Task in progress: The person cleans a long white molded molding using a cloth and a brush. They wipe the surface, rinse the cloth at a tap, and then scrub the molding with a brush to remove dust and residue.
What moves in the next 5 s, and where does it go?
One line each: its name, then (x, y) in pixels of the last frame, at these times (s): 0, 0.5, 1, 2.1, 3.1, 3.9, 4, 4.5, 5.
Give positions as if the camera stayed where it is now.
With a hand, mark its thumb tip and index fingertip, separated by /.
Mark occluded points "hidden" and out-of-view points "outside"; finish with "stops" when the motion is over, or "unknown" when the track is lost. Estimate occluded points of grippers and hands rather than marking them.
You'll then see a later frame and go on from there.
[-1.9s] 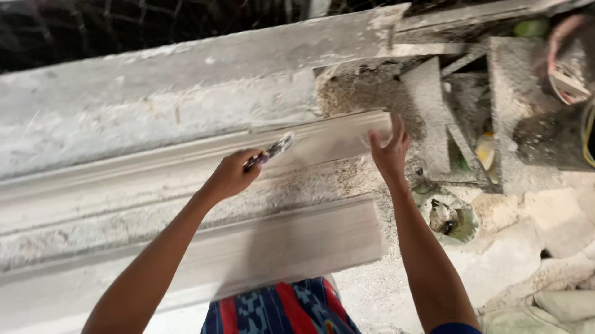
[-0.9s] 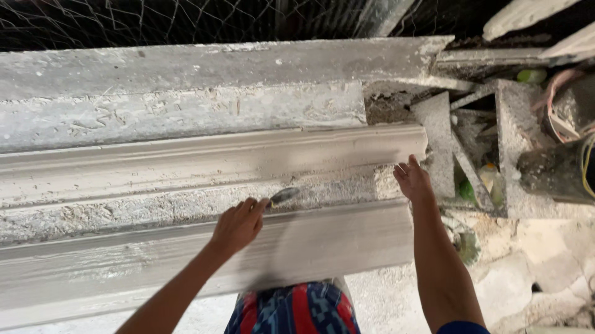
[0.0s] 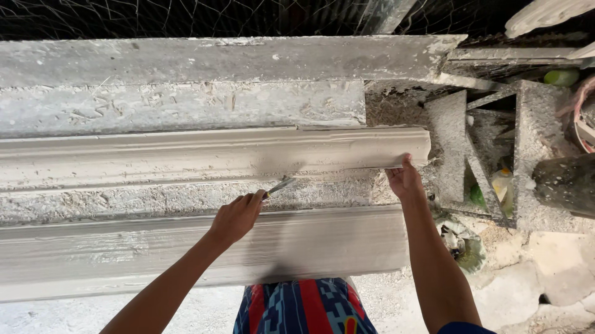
putty knife with purple handle: (271, 191) (258, 199) (286, 184) (338, 182) (281, 165) (359, 161) (369, 160) (376, 163) (376, 161)
left hand: (258, 206)/(259, 193) (251, 212)/(262, 200) (268, 196)/(277, 188) (328, 191)/(332, 181) (278, 176)/(285, 173) (359, 170)/(359, 170) (366, 172)/(366, 173) (365, 172)/(369, 169) (382, 173)/(386, 170)
right hand: (410, 150)/(397, 149) (414, 149)/(401, 148) (406, 138)/(395, 137) (410, 190)/(412, 183) (385, 176)/(389, 171) (416, 159)/(425, 144) (413, 158)/(417, 141) (407, 149)/(408, 136) (411, 155)/(406, 145)

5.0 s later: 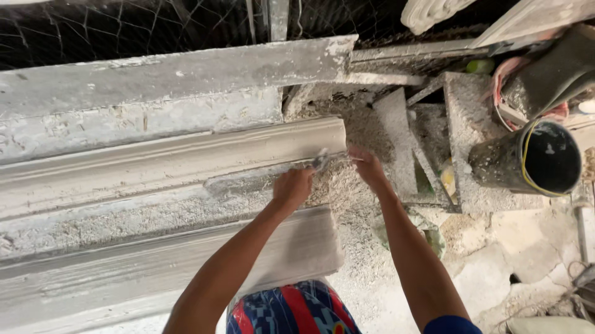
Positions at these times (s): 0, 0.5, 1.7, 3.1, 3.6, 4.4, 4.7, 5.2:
putty knife with purple handle: (314, 165) (265, 180) (331, 175) outside outside outside outside outside
left hand: (320, 175)/(326, 173) (257, 191)/(265, 186) (332, 175)/(328, 180) outside outside outside outside outside
right hand: (349, 155)/(344, 145) (354, 156)/(358, 160) (349, 131)/(344, 145) (37, 213)/(56, 205) outside outside outside outside

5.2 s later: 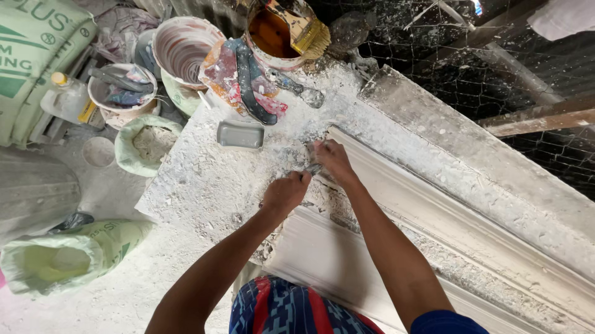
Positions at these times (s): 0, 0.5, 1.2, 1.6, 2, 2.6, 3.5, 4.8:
right hand: (311, 137)/(310, 146) (325, 145)/(325, 150) (322, 143)/(331, 143) (327, 144)/(333, 146) (327, 146)/(333, 151) (331, 155)/(339, 159) (329, 163)/(328, 149) (330, 159)/(324, 142)

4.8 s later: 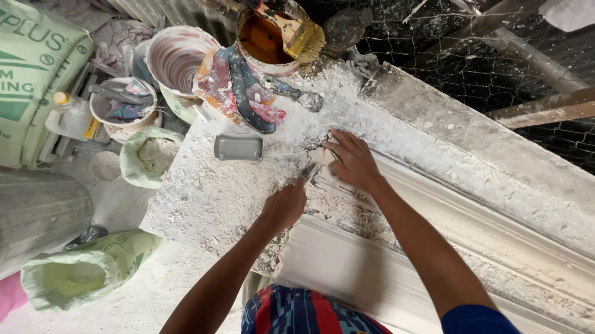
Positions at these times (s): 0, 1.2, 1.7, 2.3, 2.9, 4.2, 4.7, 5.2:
putty knife with purple handle: (308, 176) (309, 177) (314, 172) (317, 167) (312, 162) (315, 161) (320, 153) (307, 164)
left hand: (302, 191)/(299, 181) (296, 190)/(297, 181) (307, 186)/(306, 181) (310, 185)/(309, 175) (305, 171)/(305, 161) (308, 173)/(307, 167) (315, 162)/(310, 154) (301, 178)/(297, 164)
right hand: (335, 161)/(326, 143) (333, 160)/(336, 156) (331, 157)/(334, 158) (333, 152)/(335, 152) (332, 149)/(333, 147) (330, 149)/(332, 149) (330, 149)/(331, 147) (324, 163)/(329, 164)

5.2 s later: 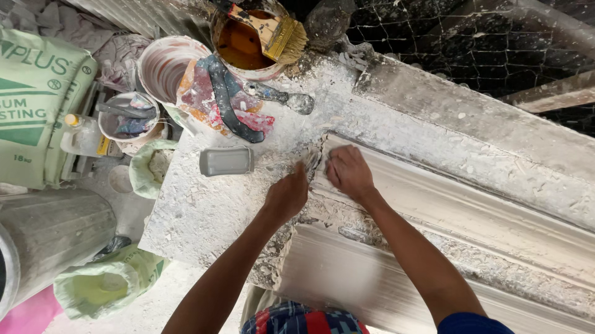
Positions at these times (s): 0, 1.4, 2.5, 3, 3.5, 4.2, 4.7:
putty knife with purple handle: (310, 165) hidden (307, 113) (384, 171) (368, 158) (356, 145) (321, 145)
left hand: (303, 180)/(299, 166) (322, 164)/(320, 153) (312, 128)/(308, 127) (364, 171)/(364, 161) (346, 157)/(342, 156) (354, 157)/(352, 156) (319, 148)/(330, 143)
right hand: (327, 164)/(332, 164) (327, 161)/(330, 156) (334, 174)/(339, 149) (395, 183)/(386, 168) (375, 166)/(365, 152) (367, 220)/(375, 183) (472, 236)/(525, 242)

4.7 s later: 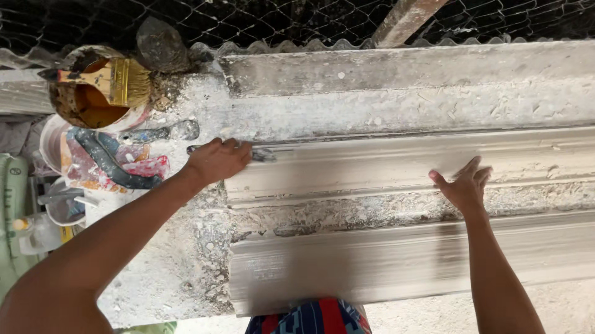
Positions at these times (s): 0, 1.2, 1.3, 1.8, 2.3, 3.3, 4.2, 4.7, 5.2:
putty knife with purple handle: (244, 153) (393, 131) (350, 134) (474, 125) (473, 132) (453, 133) (518, 124) (550, 127) (479, 129)
left hand: (242, 157)/(252, 147) (407, 141)/(399, 132) (360, 143)/(357, 133) (481, 133)/(467, 128) (469, 141)/(467, 136) (459, 145)/(456, 136) (522, 132)/(515, 127) (550, 137)/(551, 126) (488, 141)/(492, 128)
right hand: (430, 173)/(482, 157) (443, 175)/(459, 163) (487, 166)/(492, 168) (521, 164)/(559, 146) (503, 168)/(538, 149) outside outside outside outside

